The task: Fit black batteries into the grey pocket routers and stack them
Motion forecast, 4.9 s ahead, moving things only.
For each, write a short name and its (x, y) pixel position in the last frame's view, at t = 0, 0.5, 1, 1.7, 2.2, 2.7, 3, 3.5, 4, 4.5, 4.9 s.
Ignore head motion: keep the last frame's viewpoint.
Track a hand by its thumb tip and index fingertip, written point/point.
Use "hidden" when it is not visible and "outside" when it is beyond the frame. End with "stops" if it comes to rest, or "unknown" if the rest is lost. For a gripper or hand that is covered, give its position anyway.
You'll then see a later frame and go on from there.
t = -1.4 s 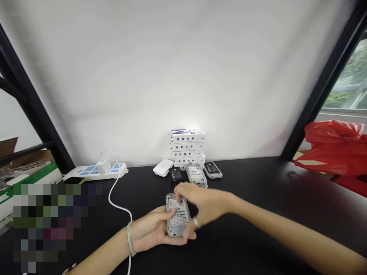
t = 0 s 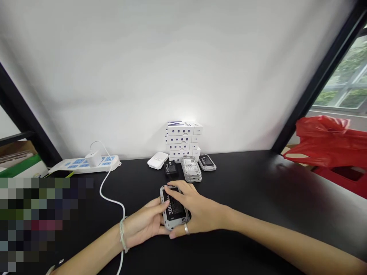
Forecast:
grey pocket router: (174, 208) (221, 190) (219, 184) stops
grey pocket router: (191, 168) (191, 168) (191, 168) (172, 210) (171, 208) (172, 208) (172, 208) (211, 165) (206, 160) stops
grey pocket router: hidden hidden hidden (191, 170) (191, 170) (191, 170) (191, 170) (191, 170) (191, 170) (192, 170) (170, 209)
black battery: (175, 205) (221, 188) (218, 179) stops
black battery: (171, 167) (171, 167) (171, 167) (171, 167) (172, 172) (172, 195) (173, 204) (211, 162) (206, 158) stops
left hand: (171, 197)/(177, 199) (170, 194)/(182, 202) (172, 197)/(182, 203) (164, 187)/(184, 199) (161, 184)/(181, 198) (155, 183)/(180, 196) (157, 183)/(178, 195) (163, 189)/(184, 202) (162, 189)/(184, 204) (163, 188)/(184, 204) (162, 186)/(182, 197)
right hand: (174, 242)/(163, 188) (226, 210)/(210, 178) (203, 178)/(195, 157) (179, 227)/(166, 188) (173, 182)/(172, 170) (169, 212)/(166, 180) (167, 231)/(164, 193) (210, 179)/(207, 153) (206, 164)/(202, 147) (195, 184)/(184, 159) (177, 230)/(162, 182)

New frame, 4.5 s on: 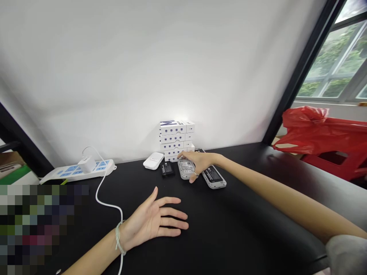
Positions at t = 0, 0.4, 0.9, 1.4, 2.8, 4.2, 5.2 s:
grey pocket router: (186, 168) (164, 208) (163, 203) (164, 205) (210, 173) (208, 178) (208, 178)
grey pocket router: hidden (185, 173) (185, 173) (185, 173) (185, 173) (161, 204) (164, 205)
black battery: (167, 169) (167, 169) (170, 171) (164, 190) (209, 170) hidden (209, 171)
black battery: hidden hidden hidden (166, 169) (166, 169) (172, 172) (165, 201)
left hand: (159, 188)/(181, 202) (158, 186)/(178, 195) (153, 182)/(176, 195) (149, 183)/(174, 191) (155, 186)/(179, 197) (150, 183)/(175, 194) (151, 182)/(172, 189)
right hand: (191, 181)/(180, 158) (174, 227)/(158, 182) (172, 183)/(171, 170) (168, 208)/(161, 178) (204, 181)/(194, 160) (171, 183)/(169, 164) (168, 232)/(159, 187)

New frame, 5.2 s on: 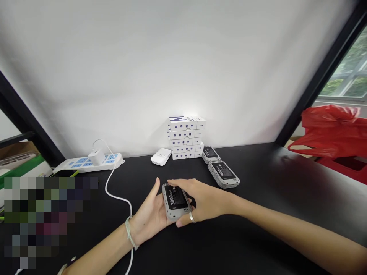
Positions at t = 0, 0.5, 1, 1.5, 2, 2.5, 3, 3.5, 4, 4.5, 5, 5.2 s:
grey pocket router: (226, 182) (226, 182) (226, 182) (226, 182) (226, 182) (226, 182) (226, 182) (226, 182) (226, 182) (226, 182) (230, 177) (203, 201)
grey pocket router: (224, 173) (224, 173) (224, 173) (226, 173) (180, 187) (181, 201) (171, 194) (170, 193) (200, 173) (202, 165) stops
grey pocket router: (177, 202) (193, 188) (211, 151) stops
black battery: (228, 174) (228, 174) (228, 174) (228, 174) (228, 174) (228, 174) (228, 174) (228, 174) (228, 174) (228, 174) (231, 176) (206, 200)
black battery: (223, 170) (223, 170) (223, 170) (224, 169) (181, 187) (181, 189) (184, 163) (179, 168) (183, 168) stops
black battery: (177, 197) (193, 185) (211, 149) stops
left hand: (162, 177)/(182, 186) (162, 178)/(187, 190) (165, 180)/(187, 192) (167, 181)/(187, 192) (163, 176)/(181, 178) (163, 177)/(176, 175) (158, 175)/(175, 179) (158, 175)/(177, 181) (159, 177)/(180, 180) (161, 177)/(181, 182) (169, 181)/(185, 185) (173, 185)/(189, 187)
right hand: (180, 228)/(169, 183) (203, 211)/(184, 166) (215, 160)/(205, 143) (220, 176)/(223, 156) (174, 204)/(170, 180) (173, 213)/(177, 182) (182, 160)/(185, 155) (175, 168)/(178, 159) (198, 194)/(188, 164) (201, 176)/(197, 160) (222, 187)/(224, 170) (198, 217)/(201, 195)

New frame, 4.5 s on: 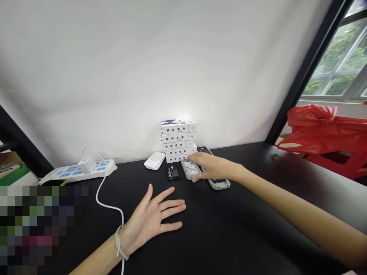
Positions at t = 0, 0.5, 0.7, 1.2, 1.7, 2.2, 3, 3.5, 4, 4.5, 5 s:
grey pocket router: (219, 183) (216, 182) (185, 209) (165, 204) (168, 206) (159, 197) (163, 199) (192, 168) stops
grey pocket router: (204, 150) (204, 150) (204, 150) (204, 150) (204, 150) (204, 150) (204, 150) (204, 152) (205, 153) (196, 171) (167, 202)
black battery: (218, 180) (220, 179) (192, 207) (167, 198) (169, 196) (174, 168) stops
black battery: (203, 150) (203, 150) (203, 150) (203, 150) (203, 150) (203, 150) (203, 150) (204, 150) (204, 151) (196, 168) (168, 198)
left hand: (153, 183)/(174, 187) (161, 187)/(178, 190) (164, 191)/(181, 191) (158, 184)/(173, 184) (161, 185)/(173, 186) (150, 180)/(167, 183) (152, 182)/(170, 184) (155, 186)/(172, 186) (155, 185)/(173, 187) (158, 185)/(176, 189) (159, 187)/(175, 190)
right hand: (195, 180)/(190, 163) (214, 189)/(217, 172) (190, 223)/(193, 199) (159, 220)/(162, 186) (160, 218)/(168, 185) (175, 167)/(177, 160) (175, 222)/(154, 176) (195, 182)/(189, 158) (204, 163)/(202, 145) (204, 191)/(192, 157) (180, 234)/(165, 186)

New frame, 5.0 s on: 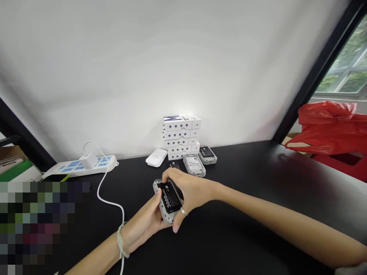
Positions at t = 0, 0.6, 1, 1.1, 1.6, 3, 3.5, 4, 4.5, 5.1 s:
grey pocket router: (208, 154) (208, 154) (208, 154) (208, 154) (208, 154) (212, 144) (164, 199) (167, 202) (157, 190) (158, 191)
grey pocket router: (168, 201) (159, 194) (159, 194) (160, 194) (162, 198) (194, 161) stops
black battery: (207, 152) (207, 152) (207, 152) (207, 152) (207, 152) (211, 141) (165, 195) (170, 198) (174, 166) (172, 167)
black battery: (170, 197) (164, 188) (173, 165) (173, 165) (172, 165) (172, 165) (172, 165) (172, 165) hidden hidden
left hand: (160, 185)/(177, 188) (154, 180)/(168, 178) (154, 181)/(167, 182) (154, 181)/(167, 182) (159, 182)/(172, 181) (156, 181)/(174, 184) (154, 181)/(175, 182) (161, 182)/(175, 185) (148, 175)/(166, 179) (151, 176)/(168, 180)
right hand: (181, 234)/(166, 184) (168, 195)/(164, 166) (174, 162)/(176, 159) (174, 163)/(175, 161) (168, 214)/(152, 172) (212, 164)/(207, 137) (175, 236)/(160, 182) (176, 235)/(169, 181) (173, 166)/(175, 158) (169, 170)/(167, 165)

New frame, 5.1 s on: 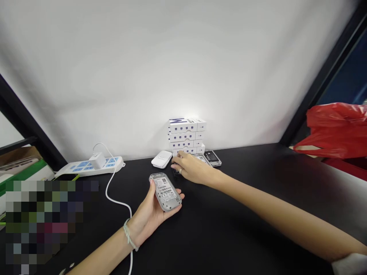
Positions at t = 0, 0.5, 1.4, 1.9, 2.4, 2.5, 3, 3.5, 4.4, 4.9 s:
grey pocket router: (213, 159) (213, 159) (213, 157) (209, 148) (170, 200) stops
grey pocket router: (165, 192) (179, 189) (203, 161) stops
black battery: (212, 157) (212, 157) (212, 156) (207, 145) (172, 195) stops
left hand: (158, 177)/(173, 181) (160, 181)/(182, 185) (165, 180)/(179, 185) (161, 179)/(180, 184) (164, 182)/(176, 185) (165, 183)/(175, 186) (163, 182)/(173, 185) (164, 183)/(175, 185) (162, 181)/(173, 183) (162, 181)/(173, 182)
right hand: (174, 171)/(173, 166) (188, 211)/(170, 167) (214, 167)/(211, 149) (210, 168)/(206, 138) (180, 228)/(166, 182) (182, 231)/(167, 182) (180, 233)/(166, 182) (179, 234)/(171, 182) (177, 231)/(167, 179) (177, 227)/(172, 180)

